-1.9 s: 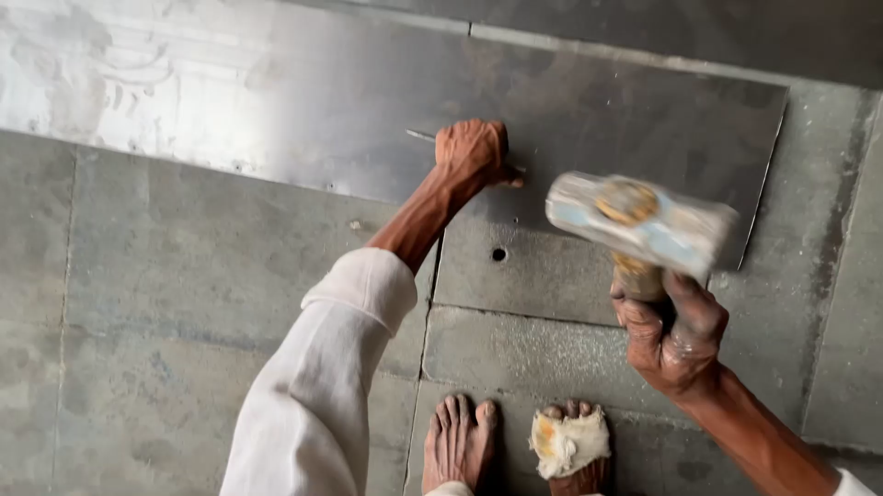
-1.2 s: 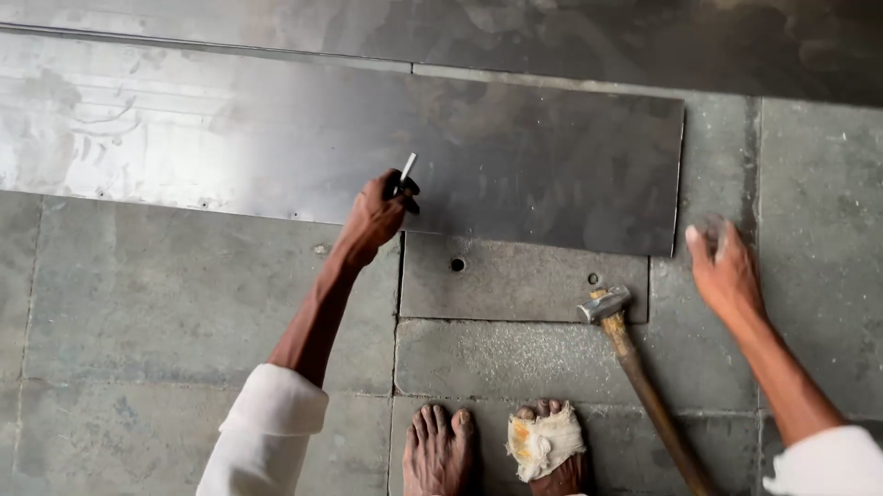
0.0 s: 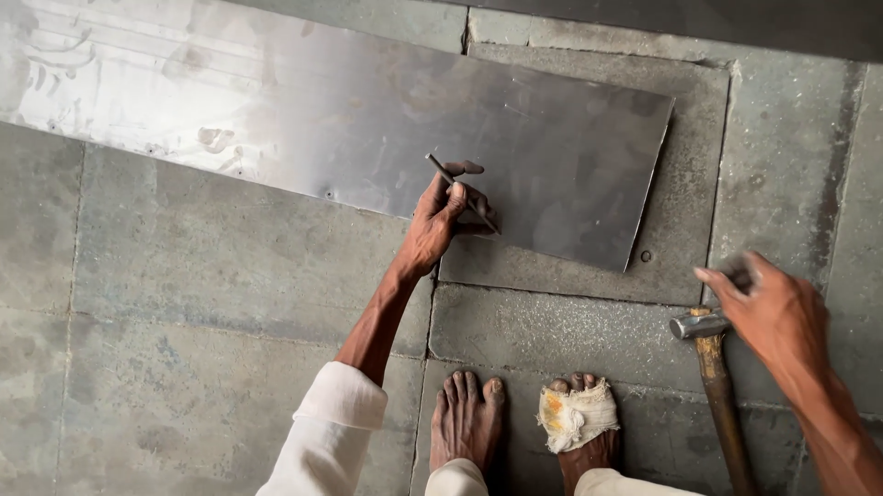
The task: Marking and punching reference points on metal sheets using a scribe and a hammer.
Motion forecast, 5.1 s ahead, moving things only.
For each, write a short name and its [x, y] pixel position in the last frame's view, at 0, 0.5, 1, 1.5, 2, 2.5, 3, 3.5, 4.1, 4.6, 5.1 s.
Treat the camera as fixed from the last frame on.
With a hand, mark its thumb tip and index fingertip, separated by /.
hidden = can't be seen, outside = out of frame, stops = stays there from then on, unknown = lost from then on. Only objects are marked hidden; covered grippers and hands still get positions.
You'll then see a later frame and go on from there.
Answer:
wooden-handled steel hammer: [719, 393] [730, 337] hidden [659, 302] [698, 268] [558, 193] [596, 223] [597, 185] [680, 335] stops
thin pointed metal scribe punch: [462, 193] [521, 225] [512, 220] [515, 229] [543, 231] [569, 273] [560, 292] [554, 282] [404, 186] [436, 166] [458, 175]
long steel sheet with punched edge holes: [310, 113] [256, 96] [256, 96] [256, 96] [210, 59] [274, 69] [274, 69] [274, 69] [288, 81] [304, 58] [289, 67]
left hand: [457, 184]/[476, 173] [531, 228]/[517, 219] [514, 221]/[505, 224] [519, 248]/[516, 240] [540, 227]/[539, 223] [555, 276]/[544, 271] [551, 301]/[546, 291] [556, 278]/[543, 276] [425, 178]/[430, 173] [443, 158]/[453, 163] [462, 167]/[472, 165]
right hand: [707, 279]/[732, 285] [721, 384]/[734, 351] [864, 292]/[842, 271] [675, 345]/[681, 306] [687, 347]/[703, 308] [605, 236]/[620, 213] [614, 272]/[613, 258] [633, 235]/[656, 224] [577, 196]/[583, 202] [534, 190]/[550, 191] [567, 199]/[590, 200]

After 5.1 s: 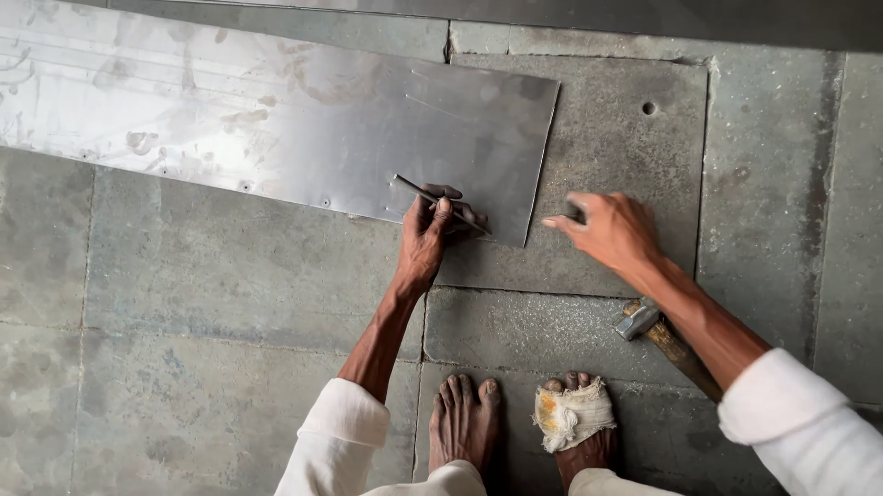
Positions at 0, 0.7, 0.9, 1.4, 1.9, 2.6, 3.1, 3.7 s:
wooden-handled steel hammer: [676, 355] [775, 340] [633, 271] [662, 249] [647, 236] [628, 220] [620, 240] [591, 207]
thin pointed metal scribe punch: [443, 205] [520, 258] [514, 243] [492, 251] [508, 263] [529, 280] [526, 280] [540, 281]
long steel sheet with punched edge holes: [269, 117] [228, 153] stops
left hand: [446, 198]/[457, 195] [503, 267]/[514, 255] [503, 258]/[507, 250] [472, 264]/[491, 251] [518, 193]/[509, 186] [534, 277]/[526, 270] [534, 279]/[528, 261] [528, 283]/[519, 284]
right hand: [556, 221]/[579, 222] [742, 406]/[749, 378] [689, 343]/[692, 303] [673, 327]/[694, 293] [611, 196]/[616, 178] [665, 281]/[665, 263] [634, 267]/[633, 248] [614, 264]/[619, 242]

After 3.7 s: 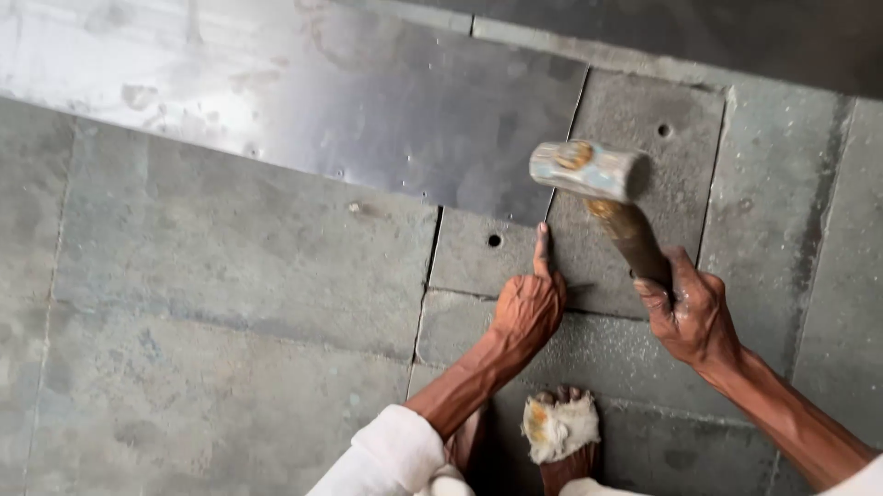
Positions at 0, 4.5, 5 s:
wooden-handled steel hammer: [621, 223] [776, 366] [776, 366]
long steel sheet with punched edge holes: [283, 80] [336, 53] [490, 5]
left hand: [542, 289]/[532, 288] outside unknown
right hand: [638, 283]/[644, 261] outside outside

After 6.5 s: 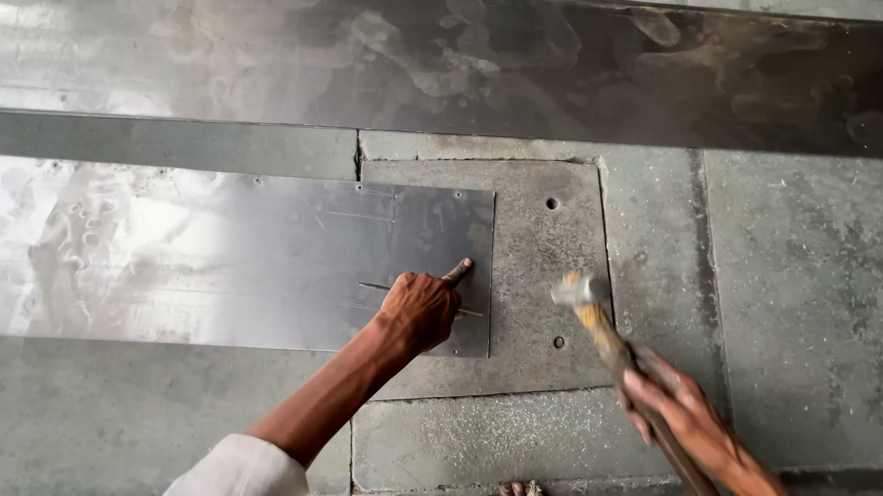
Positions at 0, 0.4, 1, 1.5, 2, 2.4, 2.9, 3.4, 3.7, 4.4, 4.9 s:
wooden-handled steel hammer: [617, 355] [558, 202] [560, 284] [560, 394] [611, 428] [611, 428] [611, 428] [611, 428] [611, 428] [648, 353] [646, 343]
thin pointed metal scribe punch: [421, 299] [431, 296] [399, 317] [384, 319] [301, 266] [254, 298] [323, 291] [381, 300] [384, 298] [438, 317] [405, 308]
long steel sheet with punched edge holes: [241, 259] [241, 259] [241, 259] [241, 259] [211, 233] [258, 247] [257, 257] [259, 257] [265, 259] [142, 307] [142, 307]
left hand: [453, 302]/[444, 312] [456, 296]/[440, 315] [432, 319]/[419, 312] [423, 331]/[423, 314] [330, 270]/[324, 286] [263, 287]/[260, 277] [321, 280]/[330, 284] [363, 288]/[379, 266] [370, 286]/[382, 260] [446, 325]/[441, 324] [404, 298]/[421, 299]
right hand: [625, 374]/[623, 344] [567, 215]/[559, 182] [580, 299]/[565, 267] [586, 417]/[569, 385] [506, 285]/[511, 275] [561, 311]/[585, 299] [563, 313]/[582, 312] [570, 316]/[587, 320] [573, 315]/[590, 321] [670, 435]/[664, 392] [645, 404]/[655, 368]

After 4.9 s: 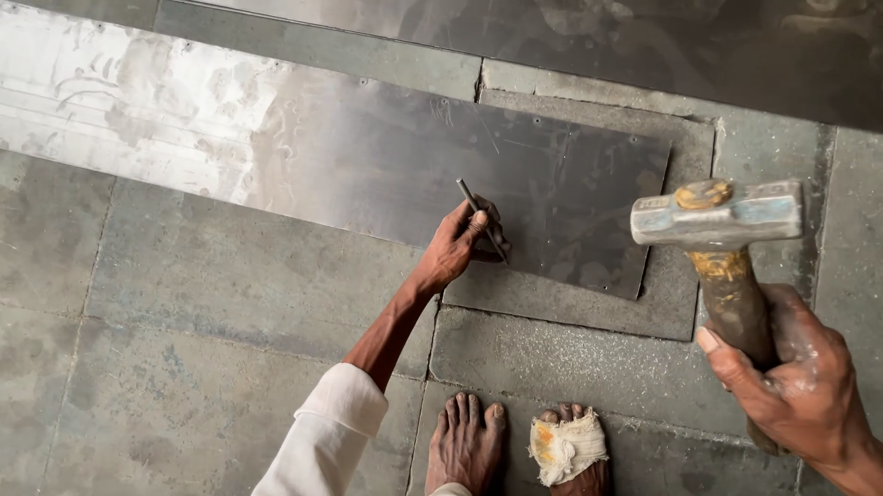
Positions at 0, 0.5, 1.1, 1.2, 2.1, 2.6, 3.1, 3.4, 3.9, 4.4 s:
wooden-handled steel hammer: [730, 287] [751, 280] [605, 293] [634, 320] [632, 341] [698, 232] [556, 247] [560, 257] [628, 360] [628, 360]
thin pointed metal scribe punch: [483, 220] [539, 248] [516, 269] [512, 280] [440, 264] [441, 268] [439, 263] [459, 229] [297, 247] [342, 260]
long steel sheet with punched edge holes: [317, 146] [317, 146] [317, 146] [317, 146] [317, 146] [317, 146] [317, 146] [317, 146] [336, 104] [378, 141]
left hand: [486, 210]/[498, 216] [537, 247]/[531, 244] [520, 275]/[527, 263] [524, 275]/[525, 266] [461, 256]/[453, 262] [460, 270]/[452, 279] [456, 265]/[451, 270] [446, 231]/[447, 232] [278, 201]/[306, 207] [353, 221]/[356, 237]
right hand: [712, 343]/[729, 314] [734, 358]/[751, 335] [666, 358]/[670, 341] [643, 378]/[657, 347] [663, 395]/[672, 368] [621, 295]/[623, 265] [590, 289]/[598, 274] [583, 308]/[600, 289] [662, 229]/[656, 237] [723, 196]/[720, 210]

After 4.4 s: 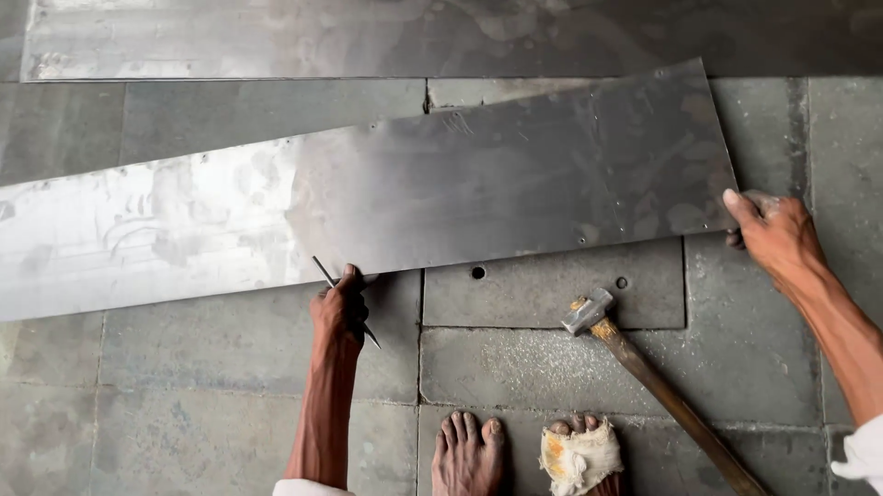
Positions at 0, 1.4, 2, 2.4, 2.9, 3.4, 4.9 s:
wooden-handled steel hammer: [642, 372] [646, 381] [728, 376] [666, 360] [658, 360] [570, 237] [674, 371]
thin pointed metal scribe punch: [346, 302] [494, 271] [511, 288] [495, 271] [506, 172] [460, 203] [322, 277]
long steel sheet with punched edge holes: [352, 201] [349, 234] [349, 234] [349, 234] [356, 229] [362, 200] [404, 219]
left hand: [353, 262]/[358, 278] [495, 274]/[502, 265] [506, 305]/[508, 294] [504, 267]/[510, 275] [520, 184]/[506, 190] [499, 218]/[476, 197] [340, 264]/[349, 254]
right hand: [728, 198]/[728, 211] [673, 442]/[681, 418] [695, 386]/[686, 345] [674, 421]/[694, 404] [670, 415]/[699, 390] [599, 301]/[592, 257] unknown

